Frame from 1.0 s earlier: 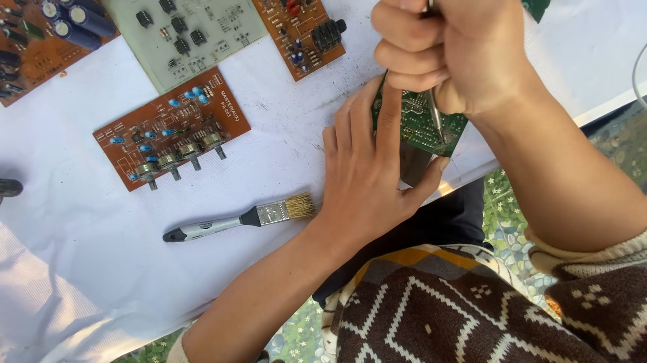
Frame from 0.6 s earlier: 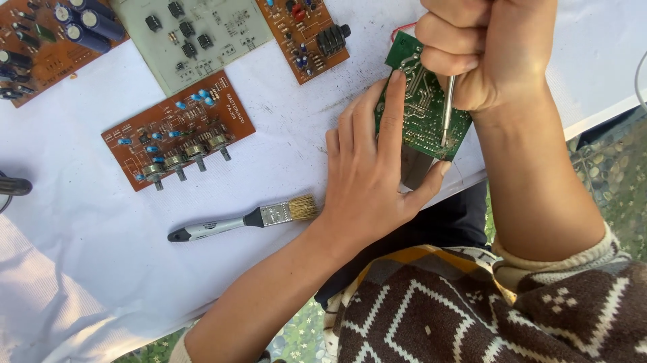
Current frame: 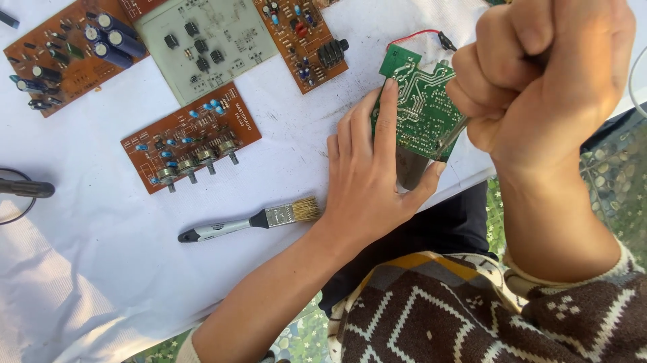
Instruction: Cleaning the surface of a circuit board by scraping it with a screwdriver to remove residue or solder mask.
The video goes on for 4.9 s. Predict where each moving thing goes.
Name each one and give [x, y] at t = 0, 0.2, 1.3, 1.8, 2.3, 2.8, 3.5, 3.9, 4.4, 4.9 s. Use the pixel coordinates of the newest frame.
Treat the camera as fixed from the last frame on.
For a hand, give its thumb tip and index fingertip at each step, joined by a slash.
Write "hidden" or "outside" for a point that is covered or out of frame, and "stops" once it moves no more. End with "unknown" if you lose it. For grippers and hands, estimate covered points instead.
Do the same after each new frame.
metal-shaft screwdriver: [455, 134] [450, 137] [450, 115] [442, 153] [443, 120] [438, 158] [445, 153] [450, 150] [455, 122] [453, 122]
right hand: outside/[556, 55] [563, 14]/[522, 77] outside/[521, 29] [506, 168]/[490, 193] outside/[493, 24] [533, 122]/[518, 168] [492, 190]/[463, 199] [611, 125]/[551, 125] outside/[531, 39] [492, 150]/[473, 171]

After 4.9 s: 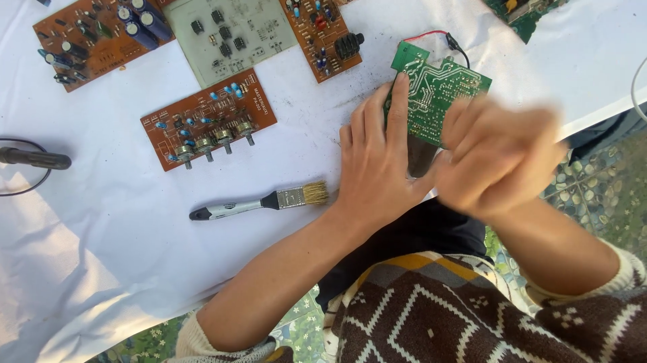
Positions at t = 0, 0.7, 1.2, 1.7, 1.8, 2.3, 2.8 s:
metal-shaft screwdriver: [460, 109] [457, 109] [457, 126] [446, 130] [453, 115] [469, 106] [475, 100]
left hand: [450, 155]/[404, 80] [450, 152]/[404, 83] [451, 152]/[405, 81] [449, 152]/[404, 82] [449, 151]/[404, 81] [450, 150]/[405, 80] [468, 162]/[412, 76]
right hand: [498, 126]/[479, 147] outside/[519, 40] [524, 81]/[518, 89] [541, 22]/[518, 70] outside/[528, 51] outside/[551, 26] [641, 15]/[583, 53]

